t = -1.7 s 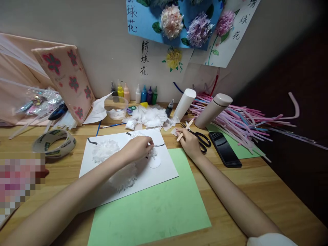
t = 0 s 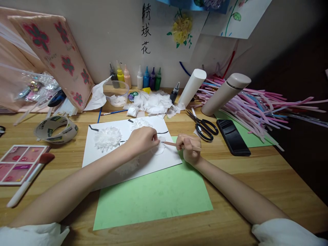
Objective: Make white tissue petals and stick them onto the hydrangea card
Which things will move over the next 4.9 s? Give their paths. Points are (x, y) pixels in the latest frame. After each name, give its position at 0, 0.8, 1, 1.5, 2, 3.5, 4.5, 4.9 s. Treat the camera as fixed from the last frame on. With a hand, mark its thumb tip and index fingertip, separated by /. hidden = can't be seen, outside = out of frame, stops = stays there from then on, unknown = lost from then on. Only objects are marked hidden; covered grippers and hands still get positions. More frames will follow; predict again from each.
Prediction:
flat wooden craft stick: (180, 146) (175, 144) (178, 145) (175, 145) (176, 145) (181, 142) (182, 135) (172, 158)
small white tissue square: hidden hidden hidden hidden hidden hidden (152, 122) (154, 143)
left hand: (159, 140)/(154, 142) (150, 135)/(146, 140) (150, 135)/(145, 140) (147, 134)/(145, 140) (156, 131)/(153, 138) (143, 115)/(141, 120) (151, 121)/(149, 123) (148, 148)/(148, 150)
right hand: (185, 138)/(179, 152) (178, 135)/(173, 150) (183, 136)/(174, 150) (178, 137)/(171, 151) (180, 137)/(172, 151) (190, 129)/(178, 146) (192, 124)/(181, 139) (176, 157)/(168, 163)

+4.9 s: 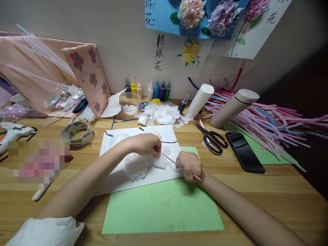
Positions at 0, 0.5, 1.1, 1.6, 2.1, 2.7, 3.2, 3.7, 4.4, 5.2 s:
flat wooden craft stick: (181, 167) (179, 163) (179, 177) (178, 171) (178, 161) (178, 161) (176, 160) (184, 157) (179, 147) (187, 154)
small white tissue square: hidden hidden hidden hidden hidden hidden hidden hidden (148, 115) (161, 150)
left hand: (157, 155)/(157, 158) (159, 150)/(160, 151) (158, 147)/(159, 150) (159, 147)/(159, 150) (159, 147)/(158, 151) (158, 147)/(158, 151) (158, 147)/(157, 152) (150, 126)/(150, 125) (149, 116)/(148, 117) (155, 157)/(156, 153)
right hand: (185, 167)/(177, 172) (179, 162)/(174, 167) (182, 190)/(174, 183) (176, 173)/(173, 174) (175, 154)/(175, 164) (178, 156)/(175, 165) (178, 155)/(176, 166) (191, 151)/(182, 160) (180, 147)/(177, 151) (192, 149)/(185, 153)

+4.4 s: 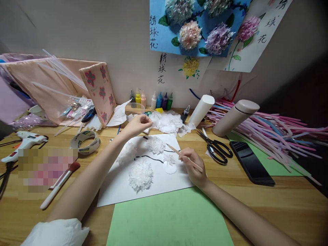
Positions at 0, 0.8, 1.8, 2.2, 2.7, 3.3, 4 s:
flat wooden craft stick: (183, 156) (191, 164) (186, 173) (183, 179) (182, 172) (183, 172) (181, 169)
small white tissue square: (153, 124) (166, 159) (169, 161) (168, 163) hidden hidden hidden
left hand: (153, 125)/(152, 126) (160, 166)/(160, 162) (163, 158)/(165, 160) (163, 156)/(165, 159) (163, 156)/(165, 159) (162, 157)/(165, 161) (162, 157)/(163, 161)
right hand: (185, 157)/(182, 161) (197, 159)/(190, 162) (187, 173)/(182, 177) (181, 180)/(178, 184) (180, 170)/(179, 178) (179, 167)/(180, 176) (180, 165)/(180, 174)

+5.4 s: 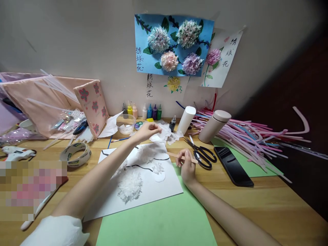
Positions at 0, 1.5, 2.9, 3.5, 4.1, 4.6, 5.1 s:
flat wooden craft stick: (182, 158) (177, 184) (170, 180) (164, 165) (165, 167) (173, 158) (176, 148)
small white tissue square: (161, 131) (159, 168) (156, 171) (156, 168) (156, 169) hidden hidden
left hand: (163, 131)/(161, 133) (157, 167)/(158, 168) (154, 167)/(154, 169) (153, 165)/(154, 169) (154, 167)/(154, 169) (153, 162)/(153, 166) (145, 135)/(143, 132)
right hand: (187, 150)/(181, 157) (177, 181)/(173, 188) (168, 179)/(168, 186) (155, 164)/(160, 172) (158, 168)/(158, 170) (167, 158)/(166, 164) (173, 146)/(173, 150)

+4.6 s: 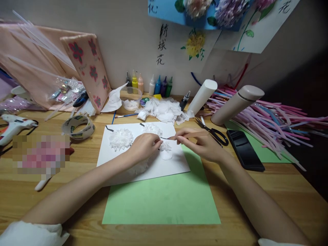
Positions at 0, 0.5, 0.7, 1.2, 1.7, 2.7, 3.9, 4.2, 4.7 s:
flat wooden craft stick: (187, 137) (187, 128) (188, 127) (196, 136) (192, 138) (202, 151) (187, 141) stops
small white tissue square: hidden hidden hidden (160, 114) (166, 128) (175, 147) hidden hidden hidden
left hand: (160, 141)/(159, 145) (152, 112)/(149, 108) (153, 107)/(150, 108) (160, 109)/(158, 111) (165, 128)/(164, 131) (173, 148)/(170, 151) (176, 167)/(171, 178) stops
right hand: (179, 138)/(176, 144) (185, 125)/(183, 129) (186, 125)/(184, 129) (190, 132)/(186, 135) (192, 136)/(187, 137) (202, 141)/(193, 154) (182, 132)/(183, 148) (190, 130)/(186, 147) (184, 133)/(183, 150)

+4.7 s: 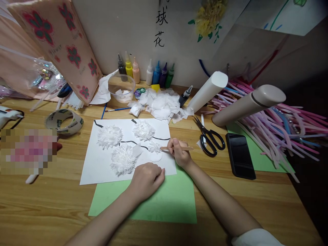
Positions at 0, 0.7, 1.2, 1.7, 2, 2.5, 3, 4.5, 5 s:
flat wooden craft stick: (176, 148) (184, 145) (191, 147) (184, 157) (182, 157) (176, 152) (182, 155) (182, 153) (194, 143)
small white tissue square: (137, 150) (137, 151) (163, 166) (160, 151) (159, 149) hidden hidden hidden hidden
left hand: (162, 170)/(155, 180) (136, 146)/(134, 147) (165, 162)/(162, 163) (164, 150)/(161, 150) (148, 142)/(147, 144) (140, 144)/(142, 146) (140, 144)/(141, 146) (139, 144)/(140, 148) (159, 113)/(160, 112)
right hand: (175, 139)/(171, 155) (188, 133)/(179, 149) (198, 136)/(188, 152) (184, 147)/(177, 162) (181, 150)/(174, 161) (175, 143)/(172, 157) (183, 145)/(175, 160) (183, 145)/(176, 156) (196, 135)/(188, 141)

